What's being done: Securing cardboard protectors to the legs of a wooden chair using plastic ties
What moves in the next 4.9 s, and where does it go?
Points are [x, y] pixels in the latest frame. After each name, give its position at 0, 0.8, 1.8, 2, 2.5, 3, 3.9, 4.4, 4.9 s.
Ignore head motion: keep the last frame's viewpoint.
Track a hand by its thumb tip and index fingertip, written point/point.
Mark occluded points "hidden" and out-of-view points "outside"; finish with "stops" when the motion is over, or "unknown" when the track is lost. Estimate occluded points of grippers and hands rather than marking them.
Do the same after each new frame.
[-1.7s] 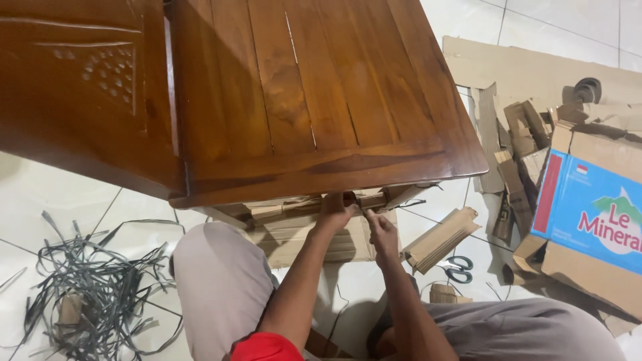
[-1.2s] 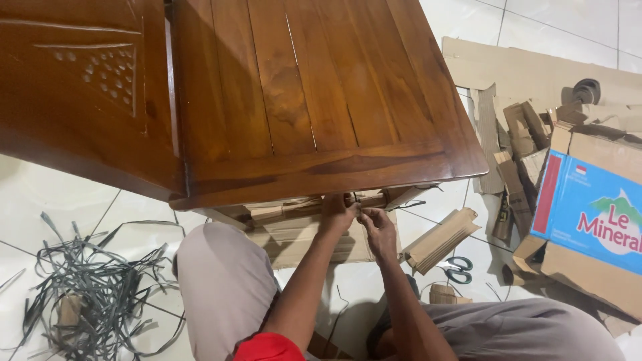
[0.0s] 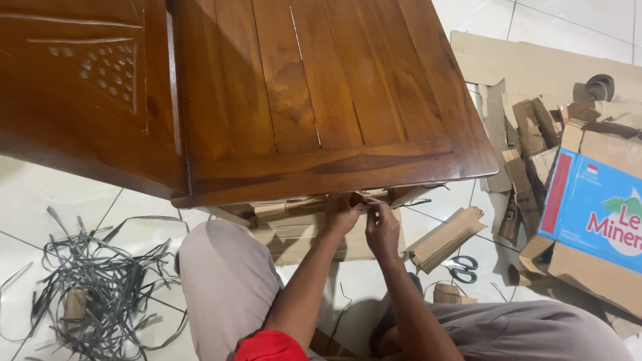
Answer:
right hand: [371, 209]/[368, 207] [365, 207]/[364, 205] [369, 204]/[365, 205] [369, 204]/[366, 205] [370, 204]/[365, 206] [370, 202]/[365, 206] [365, 206]/[365, 212] [370, 212]/[367, 219] [372, 217]/[369, 226]

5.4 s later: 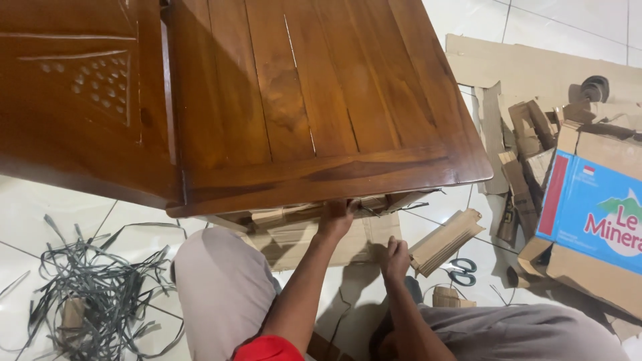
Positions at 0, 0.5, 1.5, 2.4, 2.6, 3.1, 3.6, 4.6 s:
dark plastic tie strip: hidden hidden [241, 275] [214, 287] [222, 286] [202, 270] [252, 252] [339, 233]
left hand: [356, 204]/[348, 209] [362, 216]/[360, 210] [296, 234]/[299, 233] [207, 281]/[203, 287] [205, 284]/[206, 285] [213, 258]/[214, 257] [243, 245]/[243, 245] [328, 214]/[323, 204]
right hand: [389, 236]/[387, 245] [363, 240]/[366, 251] [308, 241]/[312, 244] [233, 259]/[243, 262] [230, 264]/[241, 266] [212, 261]/[220, 256] [275, 249]/[280, 252] [355, 240]/[353, 245]

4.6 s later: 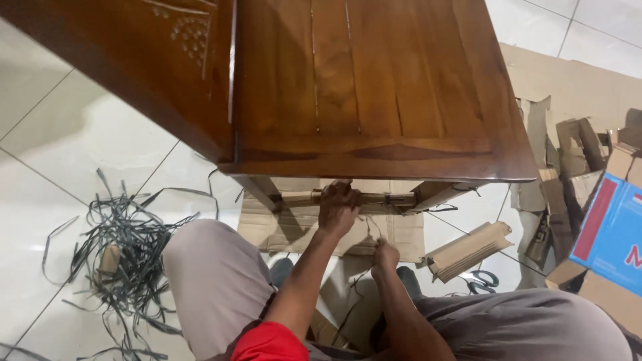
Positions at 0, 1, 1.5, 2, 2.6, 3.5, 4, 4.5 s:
dark plastic tie strip: [369, 225] [360, 214] [357, 209] [354, 204] [360, 203] [362, 200] [358, 204] [363, 198]
left hand: [361, 204]/[358, 193] [365, 206]/[360, 197] [368, 185]/[361, 198] [364, 195]/[361, 196] [359, 204]/[357, 202] stops
right hand: [380, 236]/[377, 241] [363, 205]/[366, 207] [358, 209]/[364, 211] [357, 209]/[356, 210] [366, 208]/[363, 208] [357, 213]/[356, 208] [364, 208]/[363, 203] [363, 205]/[364, 206]

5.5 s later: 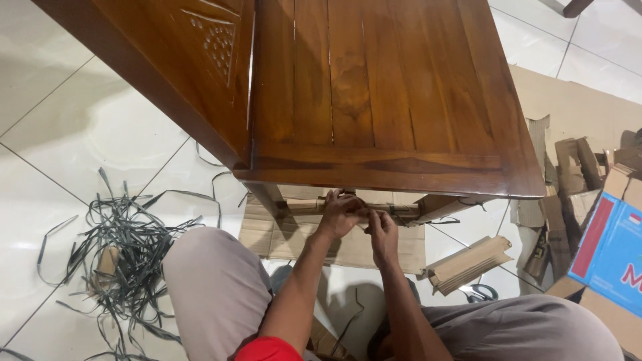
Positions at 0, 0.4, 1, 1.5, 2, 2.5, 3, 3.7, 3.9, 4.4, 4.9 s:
left hand: [367, 214]/[361, 214] [357, 198]/[355, 202] [360, 189]/[354, 196] [354, 194]/[361, 204] [365, 195]/[364, 203] [367, 198]/[366, 200] [363, 204]/[364, 204] stops
right hand: [371, 208]/[368, 220] [372, 215]/[369, 224] [365, 223]/[362, 225] [365, 227]/[363, 224] [368, 212]/[370, 211] [364, 206]/[365, 205] stops

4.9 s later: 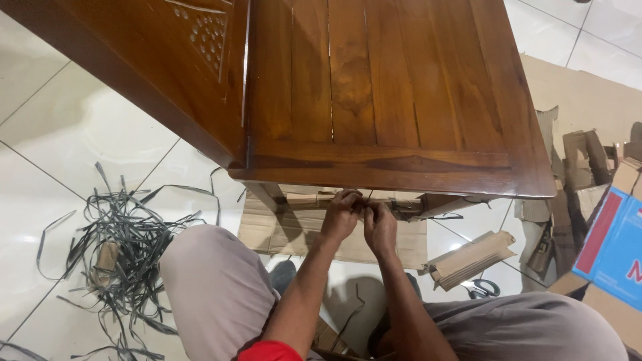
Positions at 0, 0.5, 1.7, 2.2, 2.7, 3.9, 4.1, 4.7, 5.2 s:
left hand: [364, 206]/[363, 204] [365, 206]/[364, 205] [358, 199]/[357, 199] [366, 200]/[363, 197] [365, 201]/[360, 200] [362, 201]/[360, 198] [361, 200]/[360, 197] [367, 198]/[366, 199] [364, 193]/[361, 196]
right hand: [368, 209]/[367, 208] [369, 208]/[367, 207] [372, 215]/[371, 219] [368, 217]/[368, 222] [369, 216]/[369, 221] [373, 215]/[369, 222] [369, 216]/[365, 221] [370, 222]/[363, 217] [369, 224]/[363, 221]

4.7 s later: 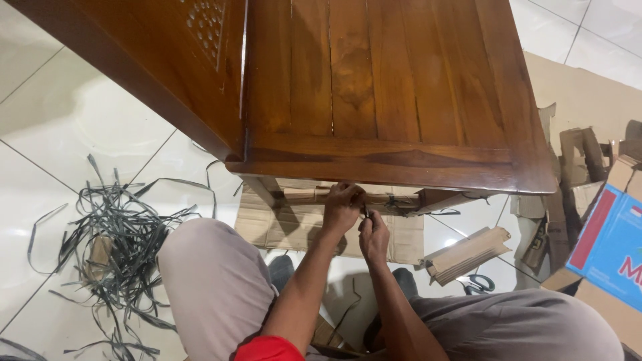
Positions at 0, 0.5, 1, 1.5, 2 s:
left hand: [366, 195]/[364, 196] [362, 190]/[360, 193] [367, 192]/[362, 191] [343, 206]/[342, 195] [339, 203]/[338, 197]
right hand: [368, 219]/[361, 214] [367, 221]/[361, 218] [370, 229]/[365, 227] [355, 245]/[354, 244] [351, 247]/[351, 246]

